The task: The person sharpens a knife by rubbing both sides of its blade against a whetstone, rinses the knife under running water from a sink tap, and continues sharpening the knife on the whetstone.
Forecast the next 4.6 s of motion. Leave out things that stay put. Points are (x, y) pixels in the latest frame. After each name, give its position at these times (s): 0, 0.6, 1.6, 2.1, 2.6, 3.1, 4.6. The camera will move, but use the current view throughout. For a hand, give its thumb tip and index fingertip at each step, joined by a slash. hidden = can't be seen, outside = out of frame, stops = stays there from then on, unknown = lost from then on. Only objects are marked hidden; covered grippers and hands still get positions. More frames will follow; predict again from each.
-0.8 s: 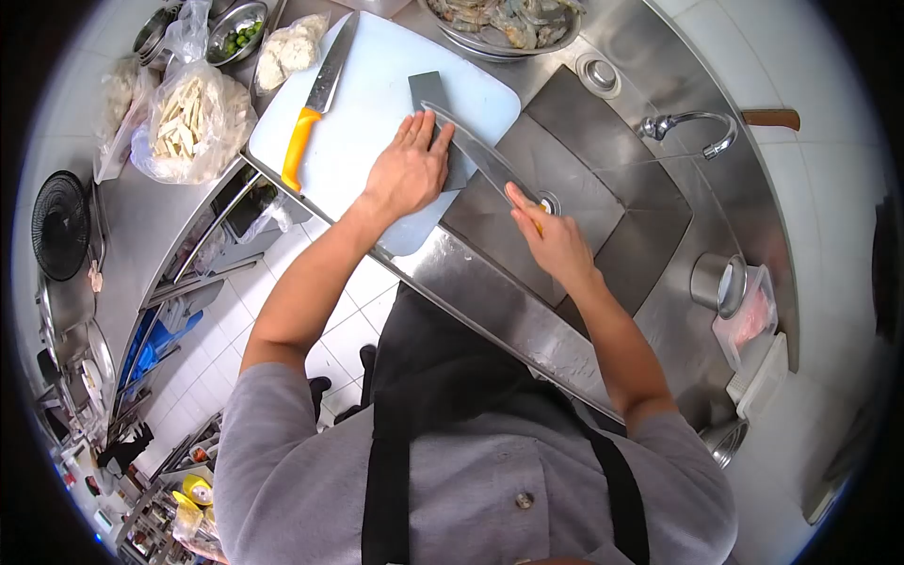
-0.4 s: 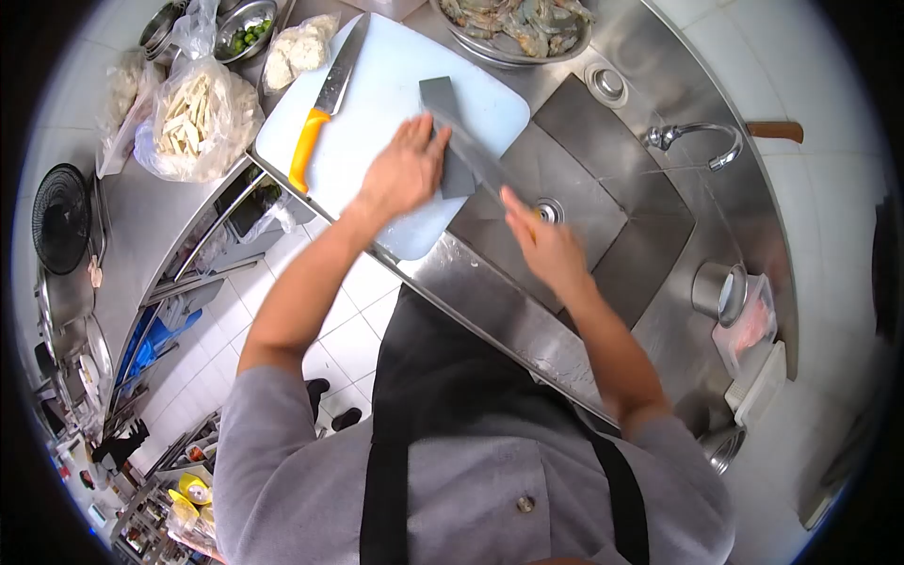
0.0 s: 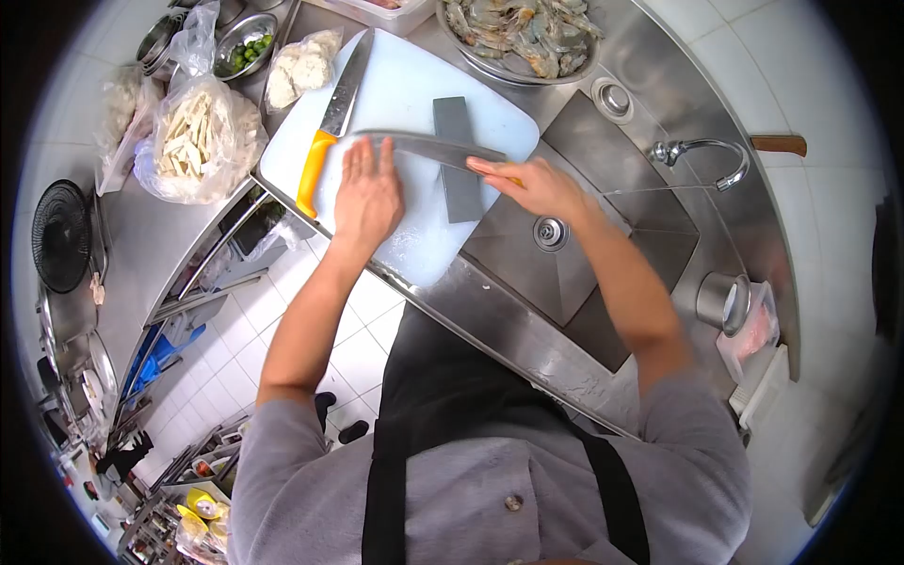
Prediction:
long knife with yellow handle: (469, 157) (562, 248) (506, 294) (491, 207) (476, 190) (478, 150) (485, 167)
gray rectangular whetstone: (456, 160) (460, 158) (450, 183) stops
left hand: (394, 176)/(388, 139) (489, 225)/(447, 181) (487, 269)/(468, 222) (468, 162)/(467, 123) (449, 165)/(454, 125) (449, 125)/(454, 91) (459, 135)/(464, 102)
right hand: (488, 182)/(471, 162) (567, 299)/(562, 255) (523, 313)/(526, 331) (502, 221)/(499, 238) (478, 205)/(488, 230) (467, 162)/(487, 186) (475, 173)/(492, 196)

